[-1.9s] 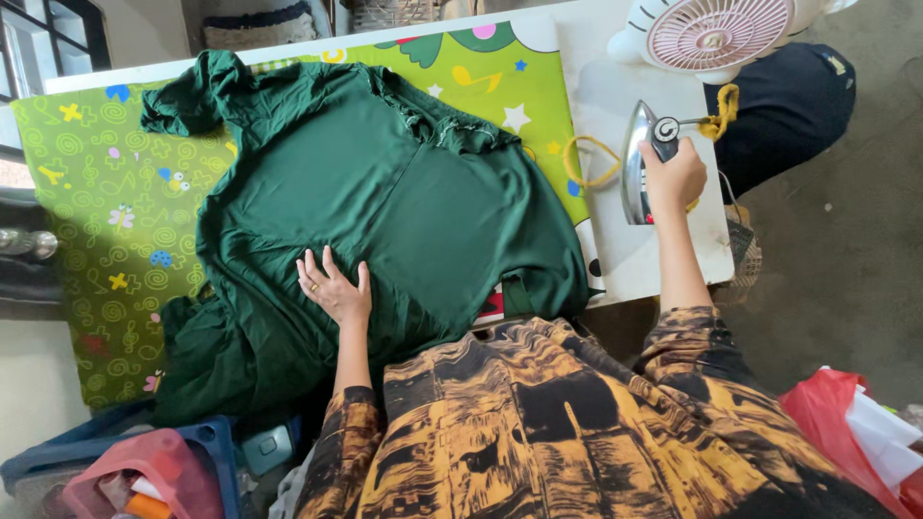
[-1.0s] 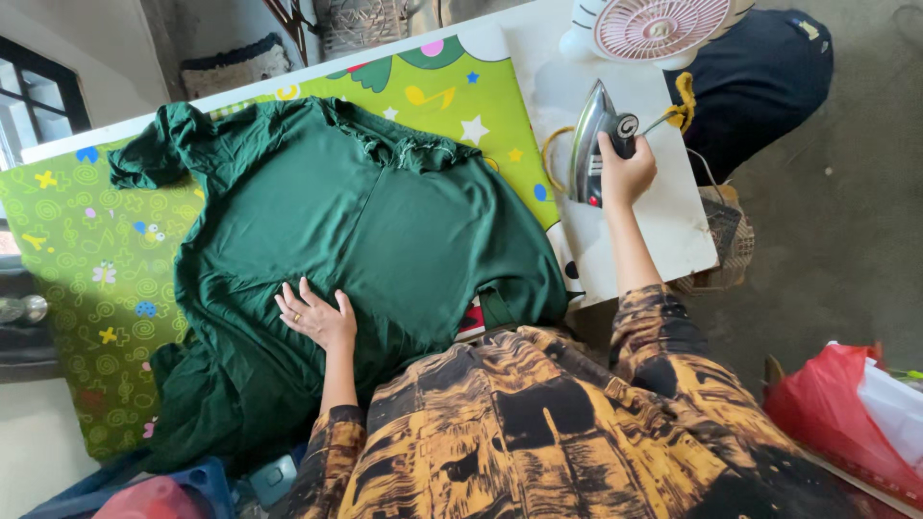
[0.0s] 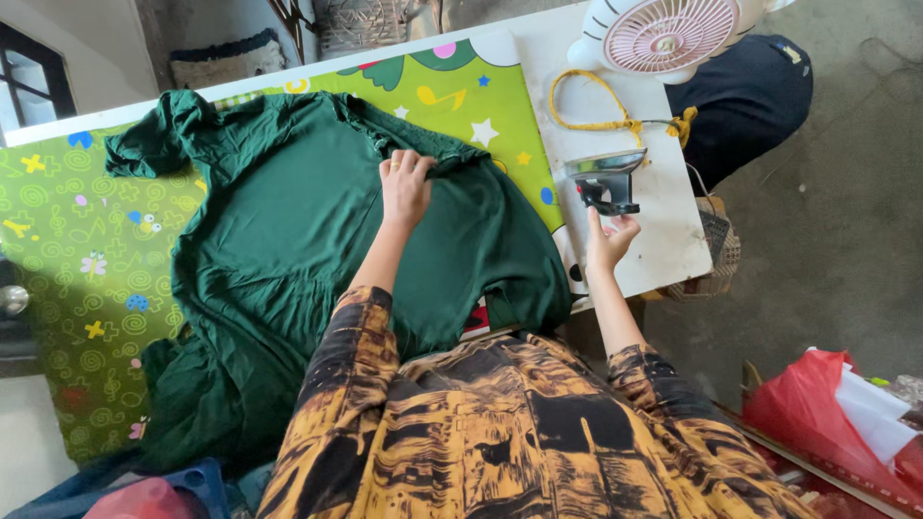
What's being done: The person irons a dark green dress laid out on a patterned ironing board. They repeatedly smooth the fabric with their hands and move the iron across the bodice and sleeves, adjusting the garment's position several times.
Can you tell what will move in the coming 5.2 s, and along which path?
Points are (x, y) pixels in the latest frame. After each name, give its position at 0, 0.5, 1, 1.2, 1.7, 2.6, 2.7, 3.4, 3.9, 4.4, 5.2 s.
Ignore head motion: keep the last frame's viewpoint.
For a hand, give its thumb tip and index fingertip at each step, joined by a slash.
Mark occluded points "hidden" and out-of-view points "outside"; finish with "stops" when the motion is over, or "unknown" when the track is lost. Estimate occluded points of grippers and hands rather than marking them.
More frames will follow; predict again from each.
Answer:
dark green dress: (335, 257) (326, 259) (315, 246) stops
left hand: (428, 180)/(432, 164) (424, 215)/(419, 184) (429, 223)/(422, 196) (422, 196)/(416, 181) (426, 191)/(435, 163) (462, 168)/(455, 159) (456, 160)/(453, 156) (458, 173)/(458, 171) (459, 169)/(464, 133) (439, 177)/(450, 162) (439, 175)/(449, 146)
right hand: (596, 208)/(618, 216) (471, 168)/(481, 165) (465, 139)/(477, 128) (458, 143)/(461, 133) (467, 193)/(468, 174) (565, 223)/(587, 225) (522, 246)/(534, 245) (488, 155)/(481, 154) (487, 156)/(484, 147) (503, 174)/(498, 166) (483, 169)/(476, 162)

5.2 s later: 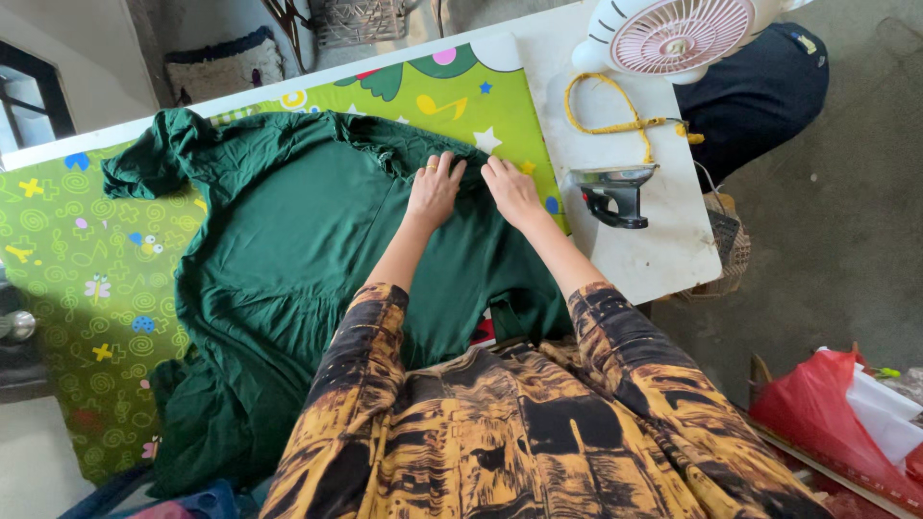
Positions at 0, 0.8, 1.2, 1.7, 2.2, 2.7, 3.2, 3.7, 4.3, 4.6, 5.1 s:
black and silver iron with yellow cord: (613, 193) (613, 193) (577, 152) (477, 151) (477, 155) (469, 152) (508, 146) (466, 148) (449, 169) (430, 173) (429, 198)
left hand: (453, 190)/(462, 160) (474, 210)/(482, 176) (446, 220)/(437, 189) (394, 193)/(396, 191) (410, 177)/(404, 180) (407, 179)/(399, 178) (447, 222)/(441, 192) (455, 234)/(442, 203) (460, 241)/(441, 210) (460, 245)/(438, 212) (447, 277)/(420, 254)
right hand: (497, 183)/(490, 175) (595, 230)/(631, 222) (583, 167)/(595, 155) (449, 163)/(476, 138) (462, 173)/(483, 146) (455, 168)/(475, 143) (494, 156)/(519, 130) (455, 155)/(474, 130) (436, 179)/(456, 154) (416, 182)/(438, 157) (409, 205)/(430, 175)

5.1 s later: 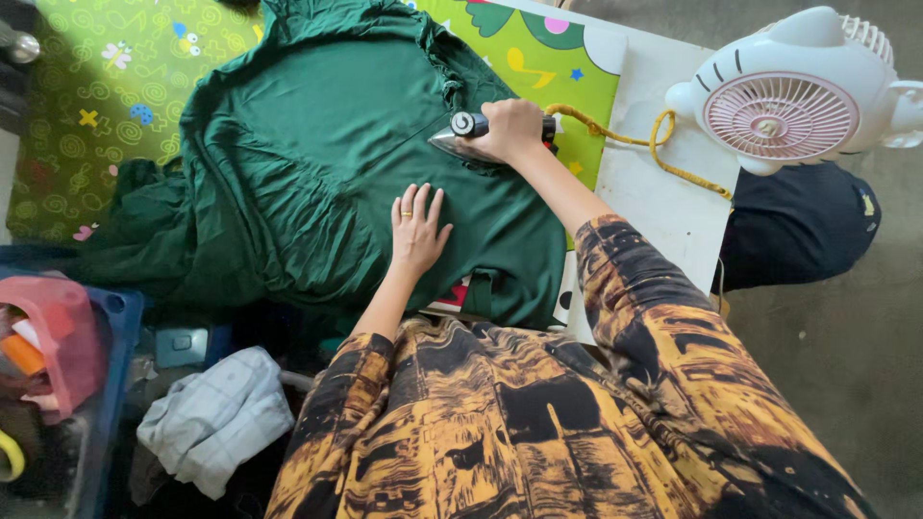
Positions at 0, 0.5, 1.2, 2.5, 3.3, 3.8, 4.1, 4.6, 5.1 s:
black and silver iron with yellow cord: (487, 136) (552, 151) (562, 147) (501, 93) (504, 82) (497, 56) (518, 62) (495, 51) (491, 59)
dark green dress: (340, 166) (340, 166) (340, 173) (345, 158) (372, 164) (344, 130) stops
left hand: (450, 225)/(440, 189) (445, 215)/(434, 179) (465, 182)/(466, 181) (433, 30)/(439, 25) (427, 14)/(428, 6) (441, 77)/(426, 65) (434, 68)/(422, 64) (434, 62)/(421, 58) (399, 76)/(383, 29)
right hand: (458, 137)/(492, 122) (535, 164)/(555, 138) (543, 161)/(567, 135) (480, 73)/(516, 73) (480, 71)/(514, 65) (472, 43)/(506, 45) (496, 59)/(526, 48) (463, 40)/(498, 36) (459, 39)/(496, 43)

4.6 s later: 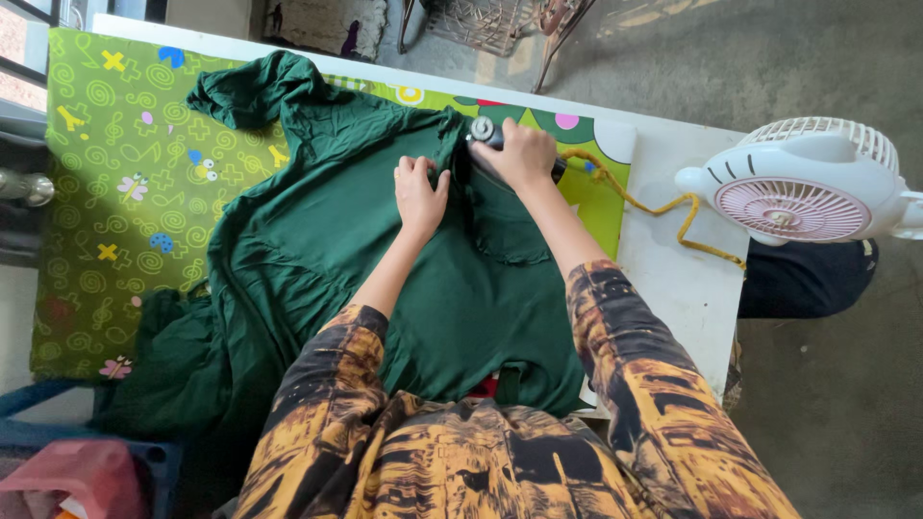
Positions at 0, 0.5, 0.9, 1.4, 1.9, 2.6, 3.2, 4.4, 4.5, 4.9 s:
black and silver iron with yellow cord: (505, 159) (498, 165) (503, 179) (575, 206) (614, 287) (569, 245) (570, 249) (543, 253) (541, 251) (550, 266)
left hand: (445, 172)/(433, 170) (411, 184)/(392, 144) (341, 183)/(319, 156) (272, 171)/(258, 158) (492, 224)/(491, 209) (462, 285)/(462, 267) (453, 287)/(452, 261) (443, 249)/(445, 221) (443, 249)/(446, 221) (434, 241)/(434, 216)
right hand: (473, 150)/(506, 144) (468, 148)/(504, 149) (487, 171)/(520, 162) (565, 181)/(604, 183) (595, 257)/(628, 262) (542, 227)/(567, 214) (539, 236)/(561, 221) (513, 230)/(544, 220) (510, 228)/(542, 219) (524, 253)/(550, 237)

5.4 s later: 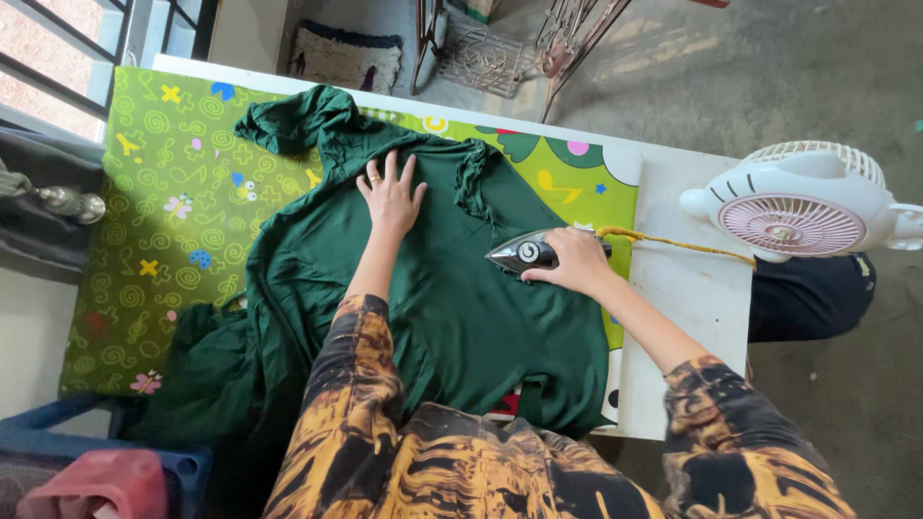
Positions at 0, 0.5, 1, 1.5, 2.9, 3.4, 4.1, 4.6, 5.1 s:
black and silver iron with yellow cord: (542, 254) (509, 222) (509, 222) (509, 222) (509, 222) (509, 222) (509, 222) (520, 244) (526, 252)
dark green dress: (397, 281) (385, 278) (384, 273) (382, 276) (390, 276) (387, 270) stops
left hand: (424, 186)/(411, 156) (472, 163)/(458, 157) (452, 169)/(442, 168) (456, 189)/(444, 183) (448, 230)/(459, 221) (451, 223)/(457, 184) (446, 219)/(447, 188) (438, 209)/(433, 167) (458, 207)/(466, 199)
right hand: (525, 273)/(546, 248) (484, 154)/(493, 165) (483, 151)/(496, 162) (478, 159)/(490, 146) (478, 144)/(481, 133) (449, 135)/(454, 121) (479, 126)/(484, 120) (521, 267)/(536, 238) (527, 274)/(539, 248)

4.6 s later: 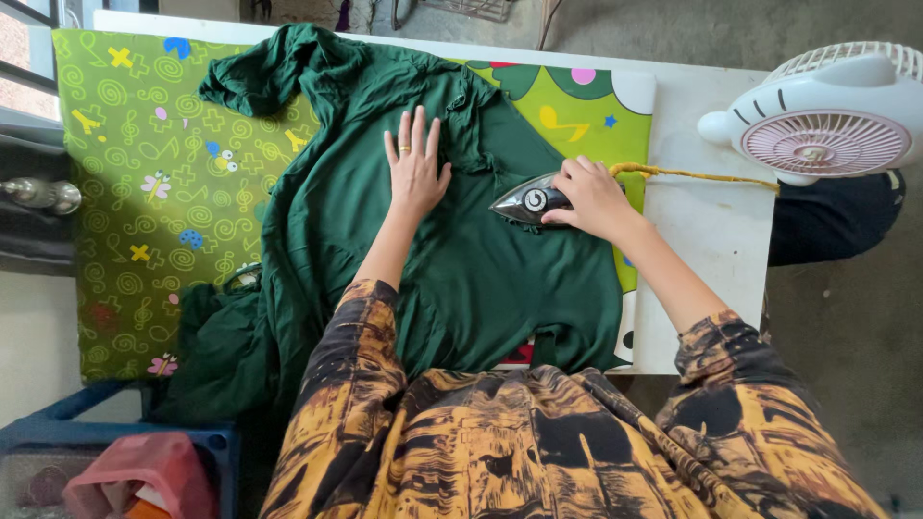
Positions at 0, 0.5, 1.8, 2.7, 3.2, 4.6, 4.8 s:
dark green dress: (404, 231) (405, 231) (406, 236) (407, 246) (415, 275) (408, 235) (402, 228)
left hand: (448, 166)/(438, 121) (469, 162)/(477, 153) (461, 166)/(470, 160) (424, 204)/(399, 165) (382, 252)/(351, 217) (456, 163)/(448, 134) (467, 126)/(456, 103)
right hand: (544, 222)/(557, 190) (551, 229)/(562, 199) (497, 116)/(505, 112) (580, 41)/(575, 59) (462, 257)/(464, 236) (525, 86)/(516, 76) (516, 96)/(515, 69)

